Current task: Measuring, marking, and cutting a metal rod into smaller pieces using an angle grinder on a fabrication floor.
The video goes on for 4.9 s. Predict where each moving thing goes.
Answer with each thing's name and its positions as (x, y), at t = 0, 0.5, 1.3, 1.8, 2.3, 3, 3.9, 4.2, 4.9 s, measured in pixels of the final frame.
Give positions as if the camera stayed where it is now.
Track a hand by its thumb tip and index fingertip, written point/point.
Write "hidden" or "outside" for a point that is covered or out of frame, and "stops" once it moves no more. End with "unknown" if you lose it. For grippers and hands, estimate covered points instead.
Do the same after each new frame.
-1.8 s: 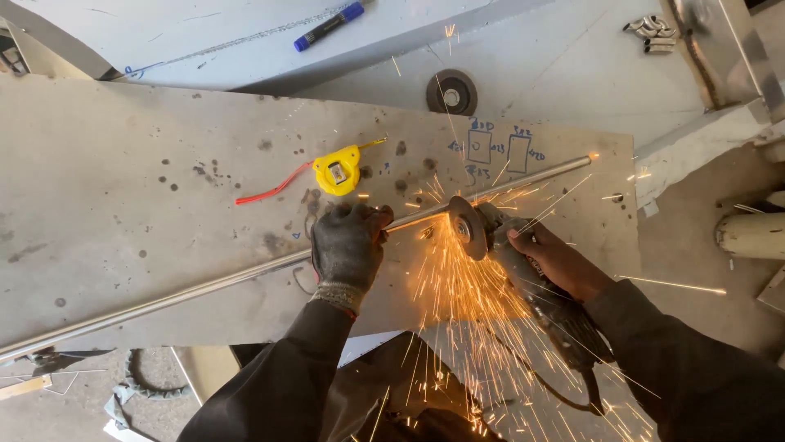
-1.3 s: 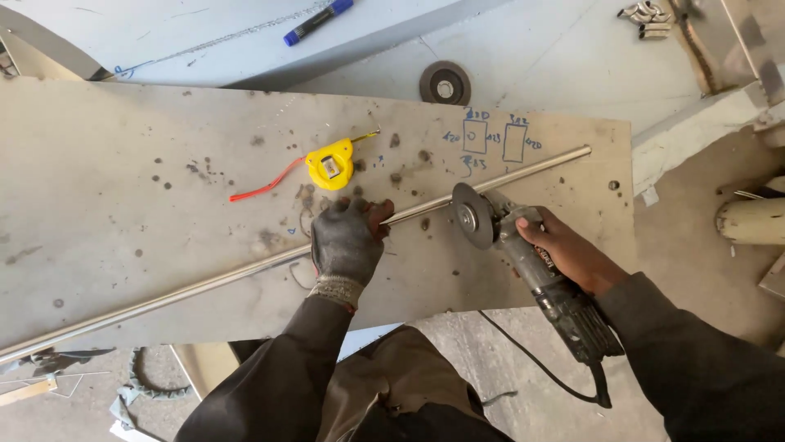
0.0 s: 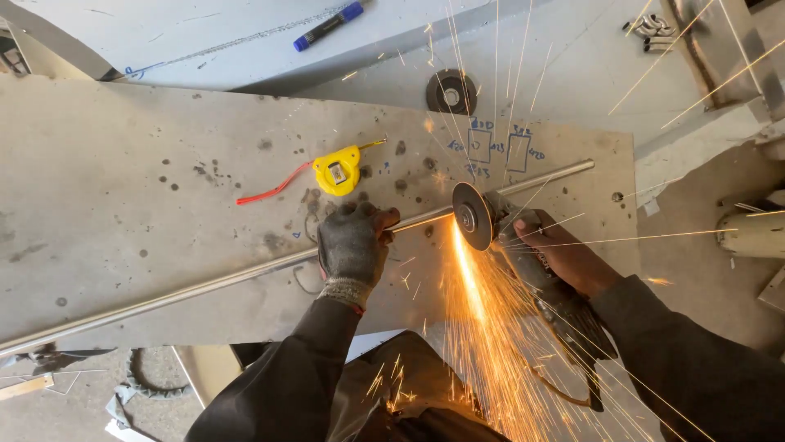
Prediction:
angle grinder: (535, 270) (536, 282) (540, 290) (537, 291) (537, 286) (534, 286) (536, 280) (535, 279) (580, 300)
right hand: (508, 223)/(507, 223) (508, 230)/(507, 226) (518, 236)/(512, 236) (515, 239)/(512, 237) (504, 238)/(504, 237) (512, 234)/(512, 235) (505, 227)/(503, 228) (504, 230)/(503, 230) (599, 251)/(562, 249)

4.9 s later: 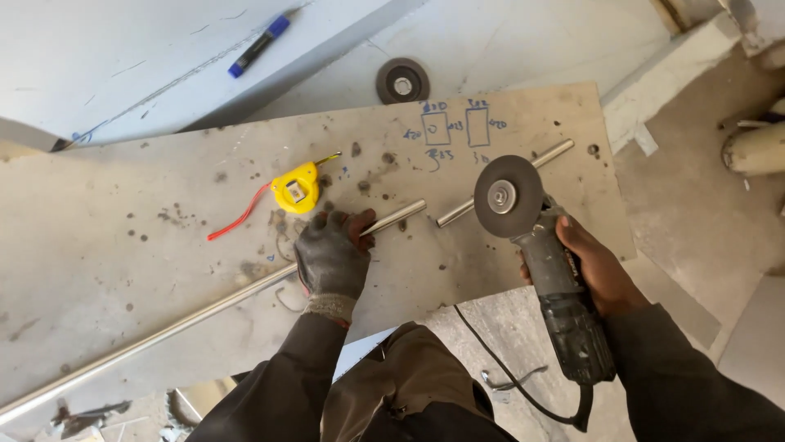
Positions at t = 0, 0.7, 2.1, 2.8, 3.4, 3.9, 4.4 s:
angle grinder: (552, 270) (620, 379) (567, 301) (588, 197) (578, 190) (569, 188) (568, 189)
long metal tube: (221, 306) (255, 244) stops
short metal tube: (505, 183) (541, 212) (362, 222) (402, 204) stops
left hand: (371, 237)/(364, 217) (517, 237)/(516, 225) (432, 190)/(433, 148) (449, 178)/(450, 156) (457, 186)/(451, 170) (462, 178)/(457, 163) (464, 174)/(459, 158)
right hand: (558, 218)/(527, 222) (670, 344)/(608, 335) (562, 292)/(565, 228) (576, 197)/(561, 154) (563, 194)/(550, 148) (556, 196)/(545, 145) (557, 198)/(545, 144)

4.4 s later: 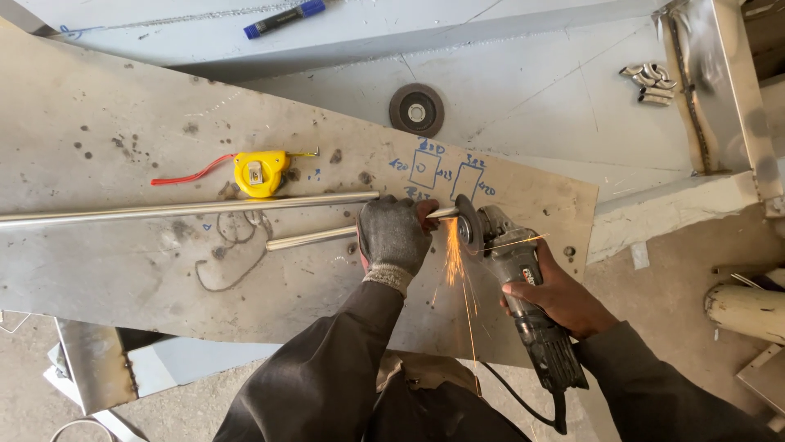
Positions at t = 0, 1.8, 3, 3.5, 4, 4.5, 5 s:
angle grinder: (520, 287) (585, 328) (480, 317) (468, 312) (470, 317) (532, 316) (466, 319)
short metal tube: (362, 228) (375, 210) (408, 215) (404, 212) (406, 215) (373, 223) (391, 217)
left hand: (431, 228)/(432, 210) (403, 217)/(383, 222) (387, 209)/(391, 217) (404, 223)/(404, 229) (398, 223)/(402, 234) (402, 206)/(367, 225) (410, 222)/(405, 231)
right hand: (503, 293)/(519, 233) (540, 376)/(629, 231) (464, 396)/(518, 263) (457, 398)/(498, 262) (459, 403)/(499, 265) (510, 394)/(603, 246) (459, 412)/(507, 261)

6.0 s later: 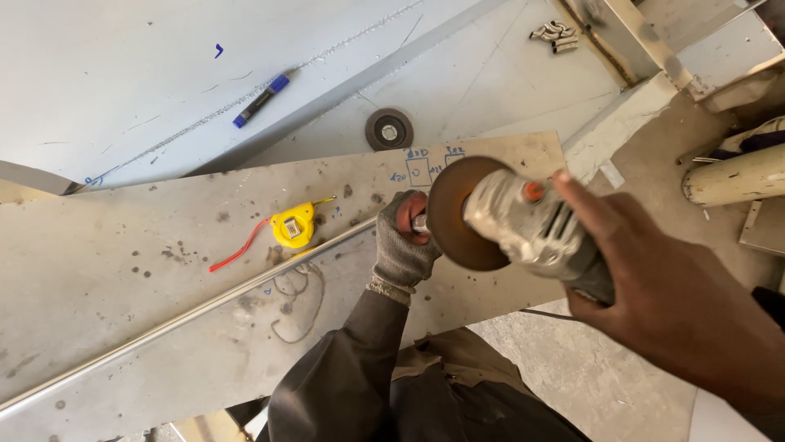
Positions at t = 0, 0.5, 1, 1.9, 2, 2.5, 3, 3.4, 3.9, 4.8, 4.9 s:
angle grinder: (542, 233) (545, 248) (640, 228) (643, 261) (645, 270) (591, 264) (556, 268) (630, 287) (702, 273) (670, 241) (664, 241)
short metal tube: (421, 222) (422, 218) (409, 177) (333, 202) (340, 215) (399, 252) (401, 259) (470, 238) (542, 192) (564, 187) (559, 187)
left hand: (426, 229)/(427, 230) (423, 226)/(427, 222) (439, 184)/(417, 196) (424, 173)/(434, 119) (424, 182)/(436, 147) (450, 223)/(452, 215) (450, 245)/(450, 236) (512, 236)/(512, 214) (585, 192)/(593, 173) (599, 186)/(600, 177) (596, 187)/(596, 178)
right hand: (565, 304)/(565, 174) (568, 313)/(552, 195) (613, 280)/(680, 130) (624, 282)/(647, 169) (625, 285)/(639, 176) (578, 266)/(570, 199) (540, 263)/(527, 231) (617, 278)/(607, 249) (693, 252)/(679, 237) (661, 232)/(648, 215) (655, 233)/(646, 216)

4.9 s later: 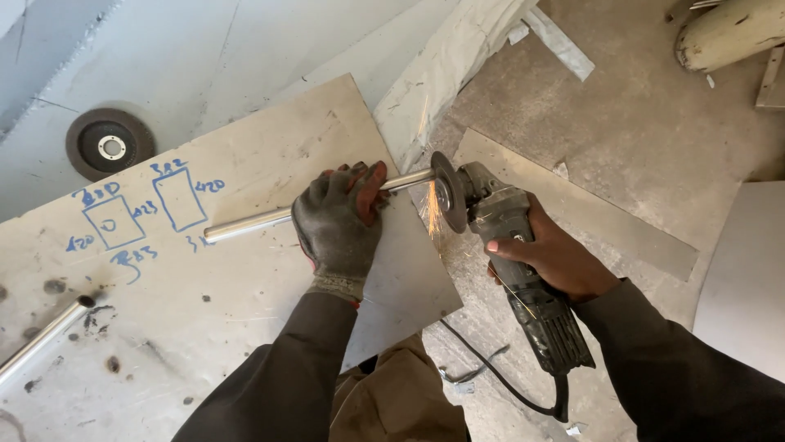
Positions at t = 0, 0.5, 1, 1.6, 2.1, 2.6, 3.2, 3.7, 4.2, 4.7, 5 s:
angle grinder: (513, 252) (505, 248) (505, 255) (504, 247) (503, 252) (496, 255) (499, 251) (500, 256) (495, 262) (525, 266) (514, 276)
short metal tube: (319, 205) (312, 207) (314, 209) (312, 207) (314, 209) (313, 210) (313, 209) (314, 211) (315, 213) (326, 220) (325, 216)
left hand: (389, 184)/(386, 168) (377, 188)/(379, 171) (371, 191)/(379, 169) (377, 185)/(377, 173) (385, 191)/(379, 172) (386, 177)/(369, 176) (388, 192)/(379, 174) (389, 191)/(380, 178) (391, 194)/(380, 181) (393, 209)/(386, 178) (389, 197)/(385, 181)
right hand: (491, 247)/(492, 205) (479, 248)/(488, 204) (483, 254)/(488, 206) (479, 249)/(486, 205) (485, 250)/(487, 207) (480, 253)/(484, 209) (482, 254)/(485, 210) (478, 257)/(484, 211) (477, 262)/(484, 216) (504, 260)/(506, 225) (492, 271)/(497, 226)

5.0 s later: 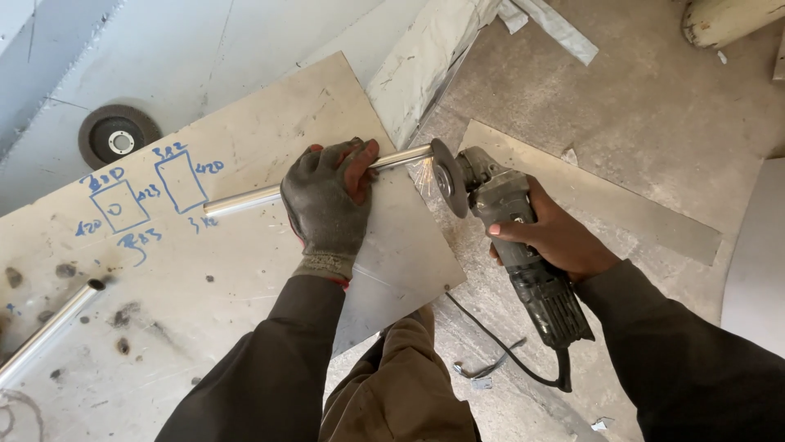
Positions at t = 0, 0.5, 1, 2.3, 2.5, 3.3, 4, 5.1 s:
angle grinder: (513, 233) (500, 217) (499, 215) (513, 218) (512, 215) (508, 210) (518, 210) (492, 207)
right hand: (490, 228)/(494, 186) (482, 217)/(486, 174) (474, 215)/(482, 178) (493, 216)/(496, 175) (492, 213)/(495, 174) (481, 211)/(488, 169) (481, 213)/(515, 130) (475, 220)/(511, 146)

